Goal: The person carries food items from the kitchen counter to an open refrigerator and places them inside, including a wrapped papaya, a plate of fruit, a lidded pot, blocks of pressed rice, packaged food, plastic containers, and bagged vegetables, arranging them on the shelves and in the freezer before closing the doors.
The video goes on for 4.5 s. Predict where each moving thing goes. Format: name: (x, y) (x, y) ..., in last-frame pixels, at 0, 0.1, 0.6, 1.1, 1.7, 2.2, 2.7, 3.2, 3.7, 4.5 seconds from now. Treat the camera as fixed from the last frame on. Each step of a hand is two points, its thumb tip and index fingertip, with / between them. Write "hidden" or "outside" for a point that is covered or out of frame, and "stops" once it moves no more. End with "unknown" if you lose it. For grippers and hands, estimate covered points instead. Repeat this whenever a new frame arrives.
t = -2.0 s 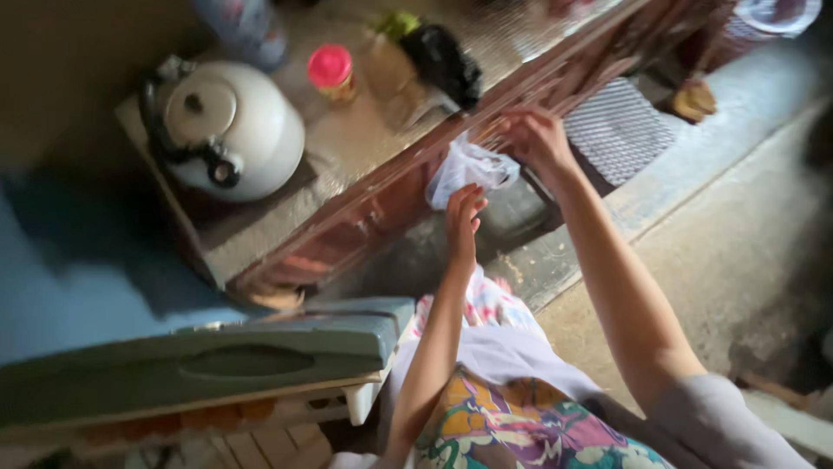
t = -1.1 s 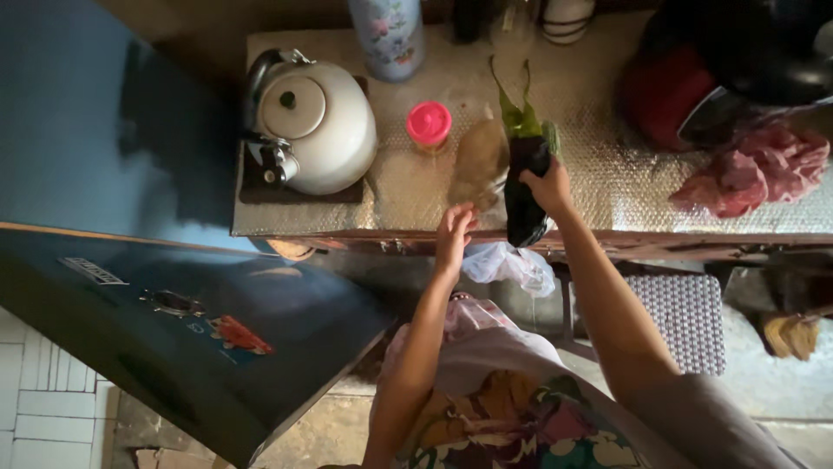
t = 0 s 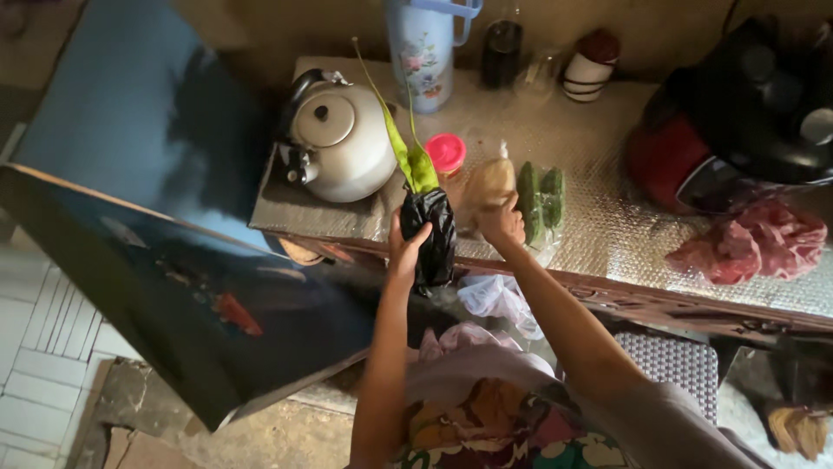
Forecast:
black plastic bag with long green pods: (426, 224) (420, 224) (410, 227) (423, 221) (370, 195) (317, 208) (28, 272) outside outside outside
clear bag of tan food: (489, 189) (491, 185) (483, 192) (437, 191) (413, 189) (369, 201) (98, 253) outside outside (17, 379)
clear bag of green cucumbers: (541, 206) (541, 206) (541, 206) (541, 206) (521, 182) (483, 180) (18, 239) outside (31, 417) (110, 318)
left hand: (430, 225)/(413, 203) (424, 225)/(407, 203) (412, 223)/(382, 192) (406, 209)/(418, 201) (419, 220)/(407, 199) (382, 236)/(368, 217) (147, 322)/(137, 271) outside outside (53, 392)/(48, 386)
right hand: (472, 217)/(513, 193) (470, 213)/(521, 193) (484, 204)/(484, 205) (453, 209)/(451, 185) (505, 200)/(557, 161) (483, 201)/(510, 168) (262, 198)/(263, 92) outside (155, 362)/(155, 299) (158, 317)/(179, 283)

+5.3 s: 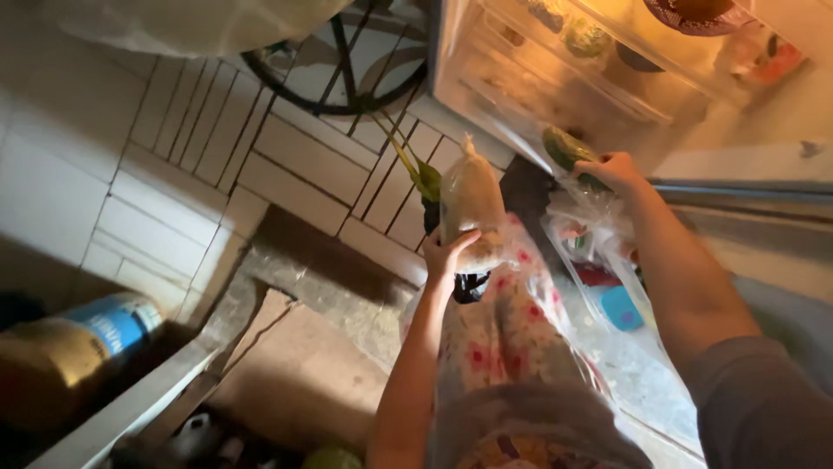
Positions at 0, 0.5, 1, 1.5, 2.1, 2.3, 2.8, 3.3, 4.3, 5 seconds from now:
black plastic bag with long green pods: (436, 215) (442, 161) (442, 134) (450, 129) (486, 123) (486, 125) (495, 118) (542, 86) (537, 82) (547, 88)
clear bag of tan food: (472, 208) (478, 153) (475, 125) (481, 113) (538, 73) (518, 64) (503, 54) hidden hidden hidden
clear bag of green cucumbers: (573, 156) (573, 116) (565, 106) (534, 93) (534, 93) (534, 93) (534, 93) hidden hidden hidden
left hand: (476, 233)/(467, 222) (478, 180)/(471, 171) (475, 153)/(470, 145) (484, 137)/(478, 130) (487, 132)/(484, 106) (489, 134)/(486, 107) (499, 131)/(494, 104) (492, 113)/(486, 105) (477, 87)/(455, 57) (472, 74)/(455, 64)
right hand: (577, 169)/(588, 167) (575, 125)/(586, 126) (568, 110)/(582, 104) (542, 94)/(543, 92) (550, 95)/(569, 66) (534, 85)/(542, 65) (506, 140)/(514, 85) (566, 118)/(576, 98) (522, 86)/(527, 69) (521, 71)/(524, 71)

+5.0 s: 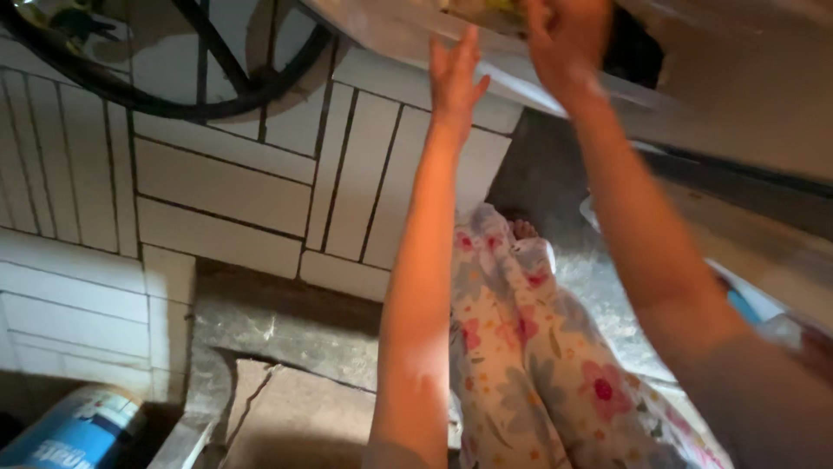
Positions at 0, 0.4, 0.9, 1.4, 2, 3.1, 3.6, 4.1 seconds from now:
black plastic bag with long green pods: (605, 36) (576, 55) hidden hidden hidden hidden hidden hidden
clear plastic crisper drawer: (508, 39) (511, 65) (524, 56) hidden hidden hidden hidden hidden
left hand: (473, 40)/(440, 26) (457, 27)/(447, 45) (457, 8)/(422, 5) (441, 93)/(439, 85) (534, 381)/(532, 357) (477, 325)/(483, 302) (480, 326)/(484, 299) (417, 321)/(421, 296)
right hand: (557, 17)/(561, 16) (621, 96)/(590, 103) (644, 73)/(624, 63) (611, 116)/(581, 107) (614, 443)/(586, 409) unknown

